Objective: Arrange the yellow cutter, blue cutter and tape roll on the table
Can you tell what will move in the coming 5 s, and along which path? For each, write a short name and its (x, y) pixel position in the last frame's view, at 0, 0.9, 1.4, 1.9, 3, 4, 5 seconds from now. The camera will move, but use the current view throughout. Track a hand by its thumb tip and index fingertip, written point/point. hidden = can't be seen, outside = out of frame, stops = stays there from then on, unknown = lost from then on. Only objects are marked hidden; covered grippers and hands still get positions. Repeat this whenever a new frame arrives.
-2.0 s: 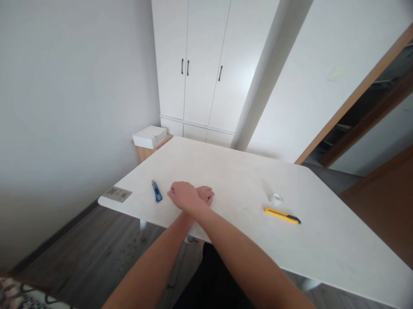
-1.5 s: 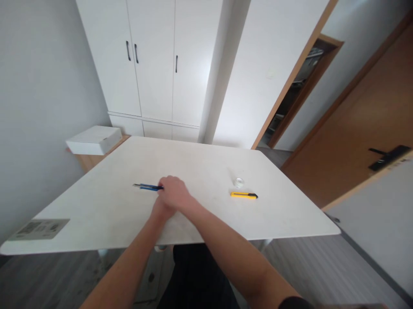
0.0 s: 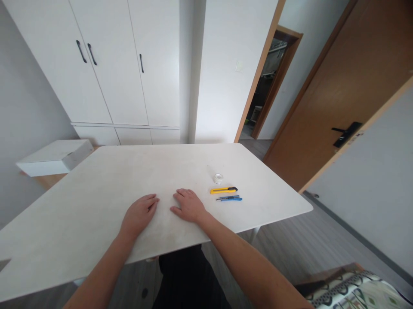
blue utility knife: (230, 198) (230, 198) (230, 198) (230, 198) (230, 198) (230, 198) (224, 190)
right hand: (171, 209)/(173, 197) (171, 209)/(173, 196) (171, 209)/(173, 197) (171, 209)/(173, 197) (171, 208)/(173, 197) (171, 208)/(173, 198) (230, 192)/(225, 188)

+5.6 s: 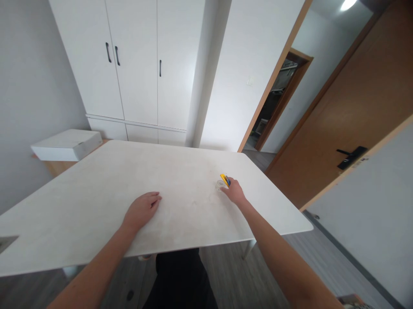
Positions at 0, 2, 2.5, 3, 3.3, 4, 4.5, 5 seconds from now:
blue utility knife: (228, 180) hidden hidden (51, 229) stops
yellow utility knife: (225, 179) hidden hidden (83, 207) stops
stack of clear tape rolls: (220, 185) hidden (117, 194) stops

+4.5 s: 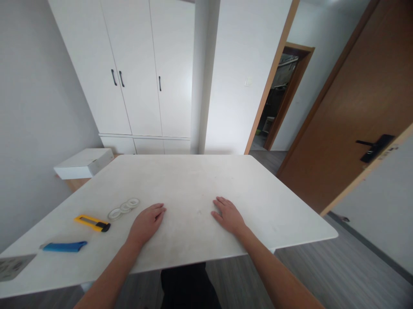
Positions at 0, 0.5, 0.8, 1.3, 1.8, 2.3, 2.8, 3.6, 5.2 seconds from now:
stack of clear tape rolls: (124, 209) (124, 209) (124, 209) (124, 209) (124, 209) (124, 209) (124, 209) (124, 209) (110, 215)

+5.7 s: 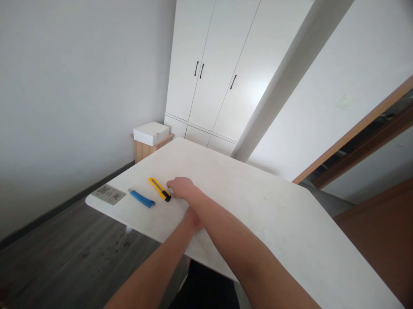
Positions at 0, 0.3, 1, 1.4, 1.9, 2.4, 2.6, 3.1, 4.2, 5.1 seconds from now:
stack of clear tape rolls: (170, 191) (171, 190) (244, 220) (240, 223) (243, 222) (243, 222) (243, 222) (243, 222) (296, 233) (301, 235)
right hand: (174, 195)/(170, 190) (173, 197)/(169, 189) (247, 228)/(241, 215) (243, 234)/(237, 216) (270, 235)/(267, 226) (270, 237)/(267, 227) (270, 237)/(267, 227) (266, 230)/(261, 223) (297, 239)/(292, 228) (276, 256)/(273, 242)

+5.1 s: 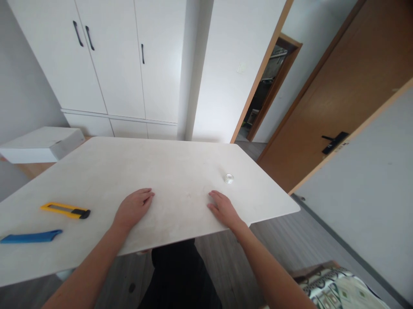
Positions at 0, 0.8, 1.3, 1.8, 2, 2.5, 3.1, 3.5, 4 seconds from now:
blue utility knife: (30, 237) (30, 237) (30, 237) (30, 237) (30, 237) (30, 237) (36, 219) (217, 196) (234, 192)
yellow utility knife: (66, 209) (66, 209) (99, 192) (232, 188) stops
right hand: (212, 202)/(210, 194) (118, 194)/(118, 196) (112, 194)/(115, 192) (239, 191)/(235, 188) (241, 190)/(235, 186) (178, 187)/(174, 187) (58, 221)/(59, 219) (222, 193)/(221, 193) (241, 192)/(243, 193)

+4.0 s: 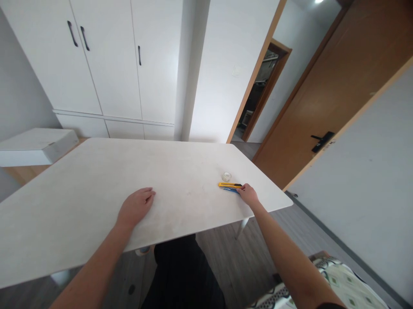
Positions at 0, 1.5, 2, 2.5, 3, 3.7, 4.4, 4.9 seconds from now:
right hand: (238, 189)/(241, 190) (174, 196)/(176, 185) (175, 195)/(177, 185) (175, 195)/(177, 185) (176, 195)/(177, 185) (175, 196)/(177, 185) (199, 190)/(196, 191) (235, 189)/(233, 187)

